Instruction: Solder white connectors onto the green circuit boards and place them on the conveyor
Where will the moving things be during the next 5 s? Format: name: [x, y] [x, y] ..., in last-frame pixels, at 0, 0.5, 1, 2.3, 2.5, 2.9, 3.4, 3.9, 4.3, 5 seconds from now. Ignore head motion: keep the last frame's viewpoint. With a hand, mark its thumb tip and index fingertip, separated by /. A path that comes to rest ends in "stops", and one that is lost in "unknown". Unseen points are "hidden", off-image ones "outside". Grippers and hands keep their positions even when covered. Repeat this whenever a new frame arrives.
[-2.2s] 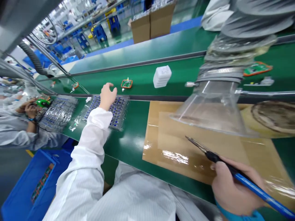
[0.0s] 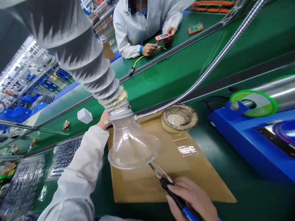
blue and black soldering iron: [177, 198] [171, 201] [146, 193] [147, 194] [147, 192] [147, 194] [169, 201] [160, 202] [160, 204] [160, 207]
green circuit board in orange frame: [133, 120] [131, 175] [126, 180] [124, 179] [124, 179] [125, 177] [132, 173] stops
right hand: [171, 190]/[167, 188] [154, 186]/[154, 180] [138, 186]/[135, 176] [132, 187]/[134, 178] [132, 185]/[134, 176] [133, 183]/[134, 175] [152, 190]/[151, 184] [146, 191]/[145, 189] [146, 192]/[145, 190] [147, 194]/[145, 192]

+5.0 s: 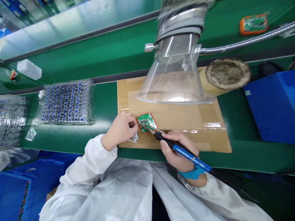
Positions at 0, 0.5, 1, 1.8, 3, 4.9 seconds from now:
blue and black soldering iron: [177, 149] [199, 142] [194, 142] [186, 138] [185, 138] hidden
green circuit board in orange frame: [146, 123] [146, 123] [132, 118] [28, 68] stops
green circuit board in orange frame: [254, 25] [254, 25] [254, 25] [254, 25] hidden [131, 58]
left hand: [135, 125]/[133, 131] [135, 125]/[133, 131] [126, 115]/[122, 115] [116, 107]/[116, 111] [100, 127]/[99, 129] [138, 68]/[138, 68]
right hand: [161, 140]/[162, 138] [179, 133]/[180, 131] [176, 133]/[178, 131] [171, 132]/[173, 130] [171, 137]/[174, 127] unknown

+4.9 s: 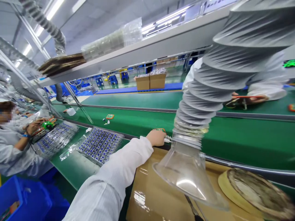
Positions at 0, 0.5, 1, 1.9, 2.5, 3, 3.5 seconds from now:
green circuit board in orange frame: [160, 131] [156, 181] [159, 200] [166, 202] [167, 202] stops
left hand: [164, 140]/[164, 140] [147, 188]/[150, 187] [144, 180]/[147, 169] outside [155, 192]/[152, 197] [154, 192]/[150, 197] [152, 191]/[149, 196]

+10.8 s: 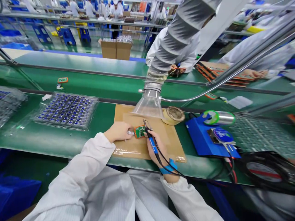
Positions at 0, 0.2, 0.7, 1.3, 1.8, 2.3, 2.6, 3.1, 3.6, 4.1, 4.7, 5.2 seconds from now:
blue and black soldering iron: [152, 142] [152, 146] [147, 144] [154, 141] [156, 140] [169, 148] [165, 147] [165, 147] [166, 147] [164, 148] [166, 148] [167, 149]
green circuit board in orange frame: [140, 131] [133, 127] [139, 135] [137, 136] [135, 137] [137, 142] stops
left hand: [131, 134]/[129, 132] [120, 127]/[119, 127] [128, 134]/[134, 132] [142, 140]/[139, 142] [140, 138]/[139, 142] [133, 135]/[133, 139] stops
right hand: [148, 139]/[147, 131] [146, 143]/[147, 134] [141, 143]/[142, 133] [143, 137]/[147, 133] [145, 136]/[148, 133] [159, 143]/[159, 143] [154, 144]/[155, 142] [154, 144]/[155, 142] [155, 144]/[156, 142] stops

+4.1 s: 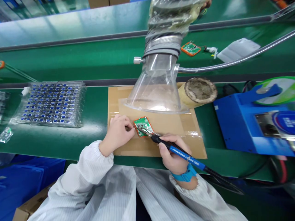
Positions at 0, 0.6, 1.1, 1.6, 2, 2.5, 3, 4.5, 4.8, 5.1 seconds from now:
blue and black soldering iron: [173, 149] [175, 149] [176, 150] [179, 150] [190, 152] [178, 141] [185, 148] [153, 145] stops
green circuit board in orange frame: [143, 127] [143, 127] [143, 127] [140, 126] [103, 86] [79, 58] stops
green circuit board in orange frame: [191, 49] [191, 49] [191, 49] [191, 49] [191, 49] hidden hidden [132, 128] stops
left hand: [132, 129]/[132, 133] [132, 129]/[132, 133] [132, 129]/[131, 134] [129, 131]/[130, 132] [101, 76]/[99, 77] unknown
right hand: [158, 143]/[160, 140] [159, 143]/[161, 141] [161, 144]/[163, 141] [163, 142]/[165, 139] [176, 143]/[177, 141] [175, 142]/[178, 138] [176, 142]/[179, 139] [140, 138]/[143, 129] [135, 139]/[143, 130] [137, 138]/[144, 132]

